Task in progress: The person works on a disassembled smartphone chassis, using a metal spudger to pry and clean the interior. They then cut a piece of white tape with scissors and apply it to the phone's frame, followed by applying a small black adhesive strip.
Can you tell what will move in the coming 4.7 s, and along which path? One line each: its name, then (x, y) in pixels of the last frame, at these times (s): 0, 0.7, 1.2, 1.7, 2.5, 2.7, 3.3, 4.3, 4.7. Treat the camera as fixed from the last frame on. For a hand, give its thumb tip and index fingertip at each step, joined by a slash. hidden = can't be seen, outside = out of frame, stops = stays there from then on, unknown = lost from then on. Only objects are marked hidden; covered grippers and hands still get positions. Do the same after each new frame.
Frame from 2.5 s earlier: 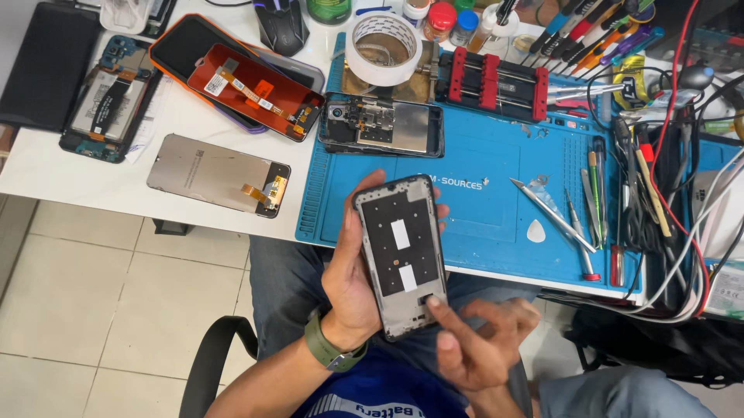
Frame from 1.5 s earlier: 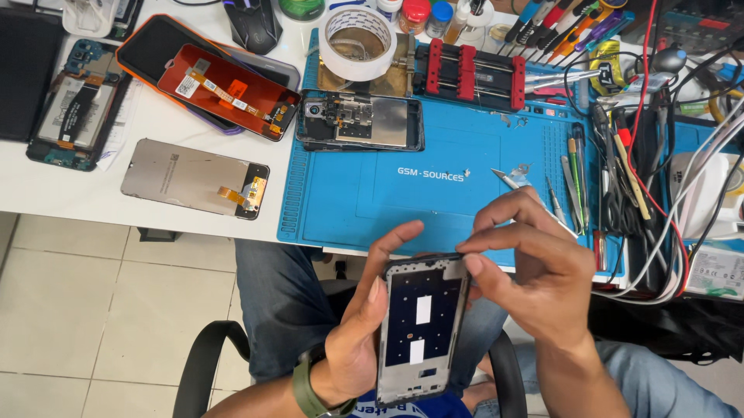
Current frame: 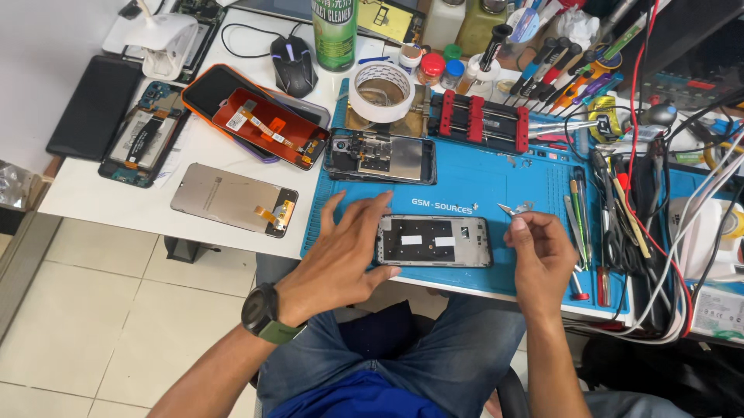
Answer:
white tissue sheet: (172, 26) outside outside (359, 168) (430, 218) (429, 211) outside (231, 6) (231, 6)
small white tissue wad: hidden hidden hidden hidden hidden hidden (480, 186) (430, 212) (403, 226)
left hand: (390, 273)/(388, 196) outside outside (313, 135)/(297, 122) (422, 219)/(429, 208) (409, 211)/(406, 213) outside (426, 252)/(434, 244) (391, 222)/(404, 237)
right hand: (518, 218)/(514, 220) (516, 222)/(503, 248) (508, 222)/(499, 250) (439, 219)/(416, 196) (429, 222)/(425, 219) (425, 210)/(420, 213) (488, 191)/(478, 195) (439, 265)/(418, 251) (505, 236)/(495, 225)

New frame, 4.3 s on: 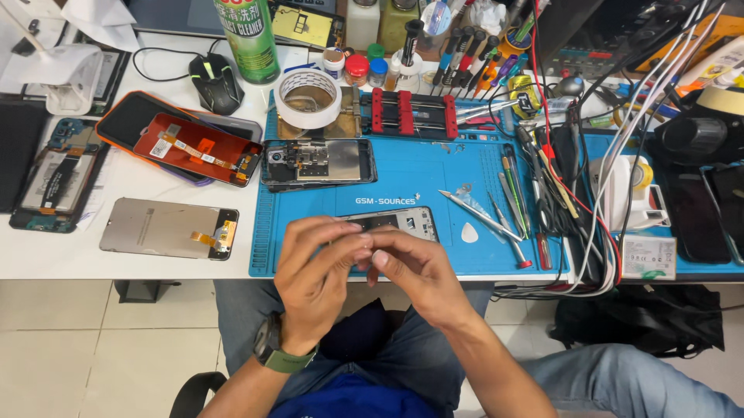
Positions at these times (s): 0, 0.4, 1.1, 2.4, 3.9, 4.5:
curved metal tweezers with black handle: hidden hidden hidden (525, 155) (381, 282) (374, 294)
small white tissue wad: (364, 207) (337, 225) (335, 220) (323, 210) hidden (350, 297)
left hand: (361, 246)/(367, 237) (322, 222)/(341, 235) (328, 217)/(329, 221) (325, 220)/(327, 217) (328, 271)/(348, 278) (342, 290)/(363, 281)
right hand: (377, 256)/(356, 246) (441, 218)/(429, 210) (552, 162)/(546, 159) (530, 166)/(512, 173) (395, 292)/(387, 267) (386, 295)/(384, 290)

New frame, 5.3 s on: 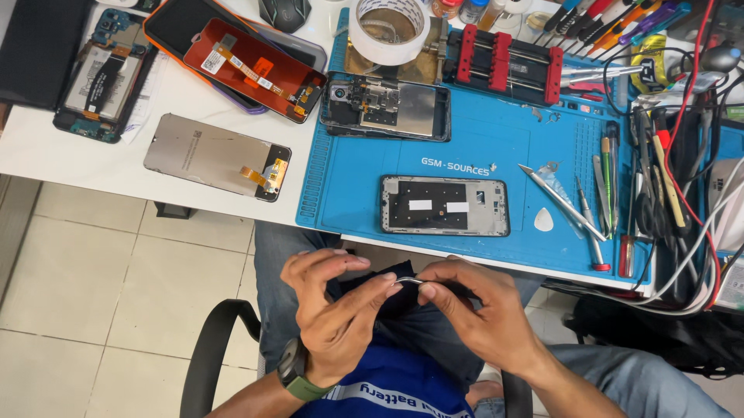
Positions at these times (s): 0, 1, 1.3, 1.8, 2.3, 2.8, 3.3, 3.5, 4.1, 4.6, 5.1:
curved metal tweezers with black handle: (418, 282) (413, 295) (411, 295) (418, 287) (452, 211) (418, 196) stops
small white tissue wad: hidden hidden hidden hidden (436, 207) (398, 190) (398, 195) stops
left hand: (395, 280)/(393, 279) (365, 278)/(382, 289) (379, 286)/(396, 301) (392, 280)/(407, 294) (395, 243)/(379, 137) (401, 229)/(377, 139) stops
right hand: (425, 290)/(417, 280) (420, 306)/(422, 288) (419, 304)/(421, 288) (428, 294)/(427, 281) (460, 221)/(455, 212) (426, 201)/(425, 200) stops

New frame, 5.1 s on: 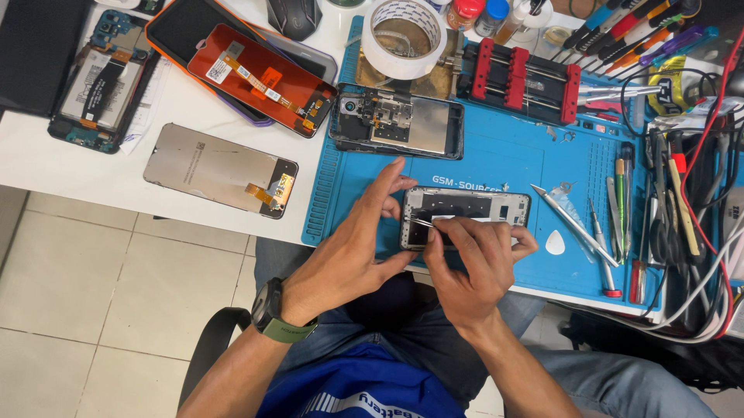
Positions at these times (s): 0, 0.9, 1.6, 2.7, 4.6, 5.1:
phone chassis frame with two white labels: (465, 218) (465, 218) (465, 219) (467, 222) (523, 322) (521, 317)
curved metal tweezers with black handle: (428, 223) (430, 223) (427, 226) (475, 226) (481, 386) (472, 358)
small white tissue wad: (412, 218) (409, 217) (412, 223) (459, 225) (451, 375) (443, 351)
left hand: (413, 253)/(398, 165) (416, 252)/(397, 164) (412, 253)/(398, 165) (414, 254)/(401, 176) (448, 393)/(428, 317) (444, 387)/(427, 321)
right hand: (436, 225)/(438, 225) (441, 227)/(442, 227) (435, 227)/(435, 226) (485, 229)/(487, 226) (506, 386)/(510, 370) (482, 358)/(489, 348)

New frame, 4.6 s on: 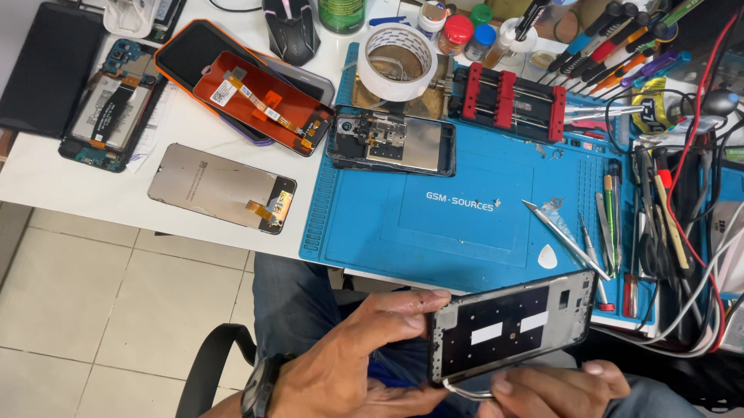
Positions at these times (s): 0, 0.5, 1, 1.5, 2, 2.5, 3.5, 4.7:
phone chassis frame with two white labels: (511, 327) (508, 323) (506, 320) (456, 252) (442, 252) stops
curved metal tweezers with black handle: (474, 394) (465, 365) (466, 375) (534, 350) (448, 301) (390, 323) (414, 311) (489, 194)
small white tissue wad: (445, 383) (436, 359) (438, 377) (518, 359) (428, 302) hidden hidden hidden
left hand: (439, 396)/(417, 320) (435, 391)/(417, 324) (436, 389)/(418, 324) (414, 296)/(397, 239) (411, 311)/(408, 250) (281, 276)/(283, 275) outside outside
right hand: (498, 392)/(503, 377) (474, 365)/(481, 355) (477, 369)/(477, 358) (548, 342)/(542, 327) (459, 307)/(458, 304) (397, 332)/(390, 322) (421, 315)/(412, 308) (477, 206)/(477, 184)

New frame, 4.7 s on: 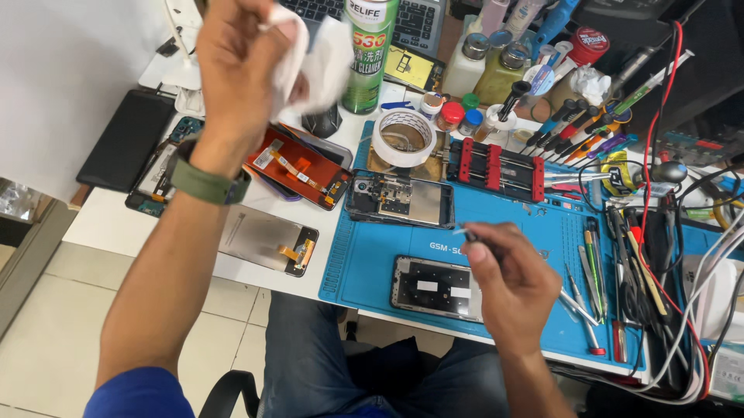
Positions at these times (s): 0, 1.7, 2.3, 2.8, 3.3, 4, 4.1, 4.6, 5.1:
white tissue sheet: (309, 64) hidden (247, 76) (247, 76) (247, 76) (247, 76) (247, 76) hidden hidden
curved metal tweezers with black handle: (479, 238) (502, 158) (488, 214) (495, 235) (451, 257) (460, 256) (458, 256) (463, 249) (440, 276)
small white tissue wad: hidden (454, 182) (444, 231) (422, 238) (401, 244) (427, 253) (425, 253) (434, 244) (415, 269)
right hand: (469, 247)/(469, 230) (464, 174)/(474, 186) (449, 228)/(436, 229) (462, 244)/(454, 234) (461, 266)/(461, 250) (468, 260)/(465, 257) (466, 261)/(463, 257) (471, 254)/(465, 249) (448, 278)/(448, 273)

